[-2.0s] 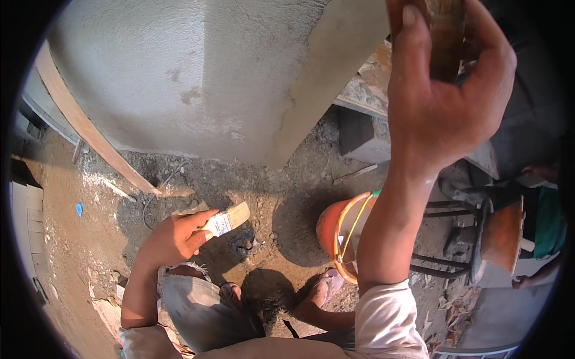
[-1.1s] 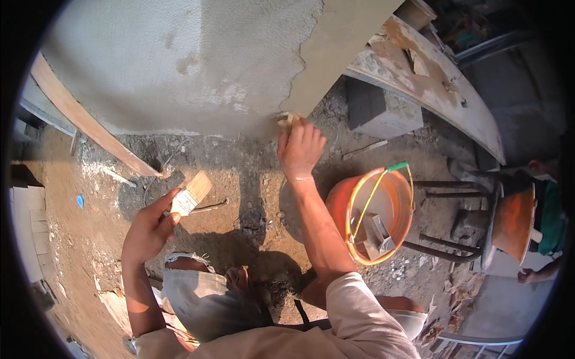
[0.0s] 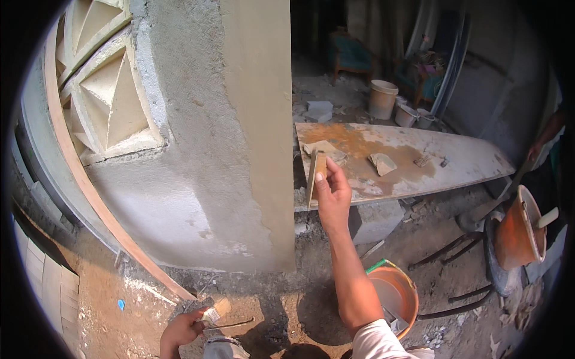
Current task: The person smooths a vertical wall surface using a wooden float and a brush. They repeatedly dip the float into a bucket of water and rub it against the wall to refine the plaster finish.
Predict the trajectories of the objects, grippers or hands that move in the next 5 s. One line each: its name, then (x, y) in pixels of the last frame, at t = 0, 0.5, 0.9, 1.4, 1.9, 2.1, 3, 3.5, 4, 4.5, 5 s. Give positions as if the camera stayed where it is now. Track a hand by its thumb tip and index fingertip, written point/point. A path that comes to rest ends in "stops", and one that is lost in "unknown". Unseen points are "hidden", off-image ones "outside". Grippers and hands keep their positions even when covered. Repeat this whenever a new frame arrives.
small wooden float: (317, 176) (333, 211) (328, 147) (274, 247) (290, 220) (268, 302) hidden hidden hidden hidden hidden
yellow-handled paintbrush: (212, 314) (226, 304) (254, 314) (209, 305) (211, 302) (216, 315) hidden hidden hidden hidden hidden
left hand: (205, 325)/(207, 310) (221, 314)/(224, 297) (244, 323)/(253, 305) (202, 315)/(205, 296) (205, 314)/(207, 295) (214, 316)/(220, 302) outside/(232, 324) unknown
right hand: (312, 172)/(320, 155) (321, 214)/(331, 196) (324, 162)/(342, 128) (280, 242)/(281, 224) (288, 231)/(292, 216) (269, 297)/(276, 283) (453, 234)/(446, 232) (400, 297)/(403, 296) (422, 207)/(416, 210) unknown

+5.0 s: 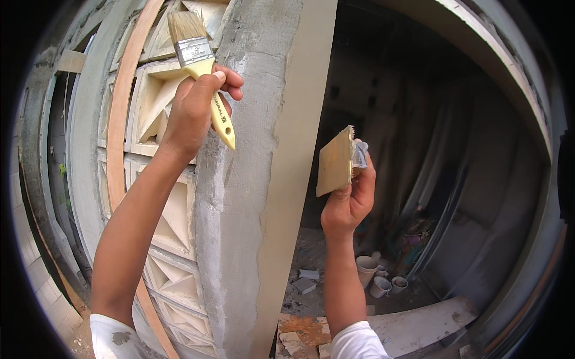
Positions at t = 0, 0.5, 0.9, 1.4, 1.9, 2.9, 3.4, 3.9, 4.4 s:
small wooden float: (341, 162) (333, 122) (322, 153) (333, 92) (342, 101) (314, 84) (308, 106) (321, 118) (311, 202)
yellow-handled paintbrush: (197, 58) (231, 36) (221, 31) (216, 35) (208, 34) (203, 34) (200, 32) stops
left hand: (219, 71)/(238, 82) (251, 45)/(261, 56) (239, 45)/(254, 55) (233, 48)/(248, 58) (221, 47)/(236, 58) (213, 46)/(232, 55) (206, 39)/(229, 47) (201, 34)/(228, 43) (198, 29)/(224, 38)
right hand: (343, 179)/(360, 146) (329, 140)/(346, 111) (324, 151)/(331, 140) (325, 103)/(343, 80) (337, 108)/(348, 95) (315, 100)/(325, 89) (310, 121)/(321, 108) (320, 133)/(330, 120) (310, 215)/(322, 199)

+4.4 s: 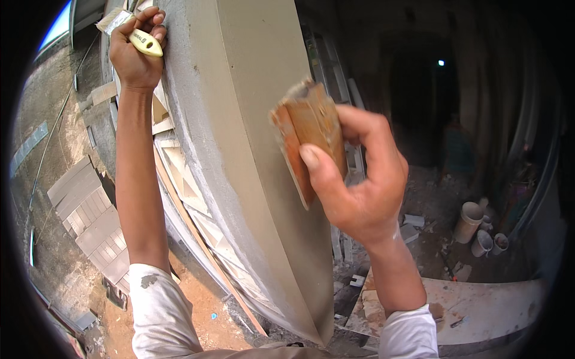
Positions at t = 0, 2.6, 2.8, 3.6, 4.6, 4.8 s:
small wooden float: (310, 136) (336, 307) (382, 338) outside (268, 105) (284, 295)
yellow-handled paintbrush: (126, 27) hidden (72, 119) (234, 324) (222, 300) (219, 298)
right hand: (310, 160)/(335, 128) (335, 310)/(341, 305) (387, 339)/(387, 336) unknown

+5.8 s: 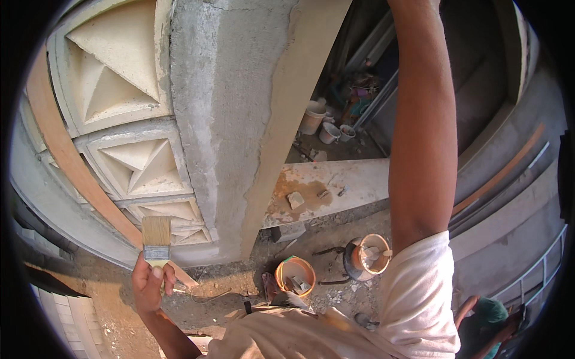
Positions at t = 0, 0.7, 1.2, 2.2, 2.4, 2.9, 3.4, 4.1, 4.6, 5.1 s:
small wooden float: (297, 140) (306, 179) (278, 85) outside outside outside outside (280, 101) (268, 123) (269, 124)
yellow-handled paintbrush: (157, 255) (220, 283) (177, 266) (90, 256) (75, 263) (64, 271) (53, 254) (45, 267) hidden hidden
left hand: (154, 267)/(162, 251) (212, 289)/(218, 287) (179, 283)/(178, 270) (97, 284)/(85, 245) (81, 289)/(66, 248) (75, 302)/(59, 258) (63, 286)/(48, 240) (63, 297)/(32, 241) unknown
right hand: outside (306, 182)/(306, 172) (275, 90)/(286, 72) outside outside outside outside (276, 100)/(285, 84) (266, 127)/(274, 108) (266, 126)/(273, 109)

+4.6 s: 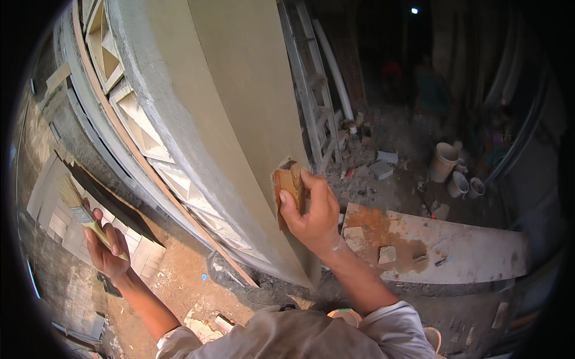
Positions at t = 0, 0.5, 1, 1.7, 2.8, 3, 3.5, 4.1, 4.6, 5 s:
small wooden float: (287, 188) (292, 190) (310, 224) (285, 220) (322, 334) (341, 326) (346, 309) outside hidden hidden
yellow-handled paintbrush: (84, 216) (84, 223) (72, 225) (78, 223) (249, 319) (249, 326) (222, 299) (147, 182) (156, 178) (134, 178)
left hand: (86, 231)/(84, 199) (86, 238)/(83, 208) (79, 241)/(76, 211) (83, 238)/(81, 207) (250, 321)/(246, 325) (248, 326)/(243, 330) (285, 310)/(280, 311) (159, 179)/(170, 185) (168, 165)/(175, 170) (164, 169)/(175, 170)
right hand: (284, 193)/(302, 171) (288, 190)/(304, 172) (303, 221)/(318, 207) (289, 223)/(304, 205) (330, 328)/(330, 332) (340, 325)/(346, 327) (368, 302)/(367, 299) outside unknown

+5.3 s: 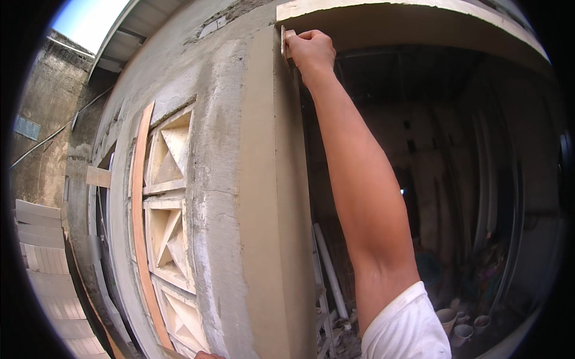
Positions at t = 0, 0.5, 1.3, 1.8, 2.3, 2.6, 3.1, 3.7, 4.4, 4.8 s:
small wooden float: (287, 43) (288, 38) (285, 47) (285, 59) (303, 80) (282, 76) (282, 46) (279, 97) (315, 242) (288, 222)
right hand: (290, 37)/(297, 42) (285, 32)/(297, 37) (285, 47)/(295, 45) (290, 54)/(299, 57) (303, 78)/(314, 77) (289, 81)/(303, 76) (282, 40)/(288, 39) (281, 100)/(292, 89) (317, 237)/(323, 217) (296, 232)/(304, 208)

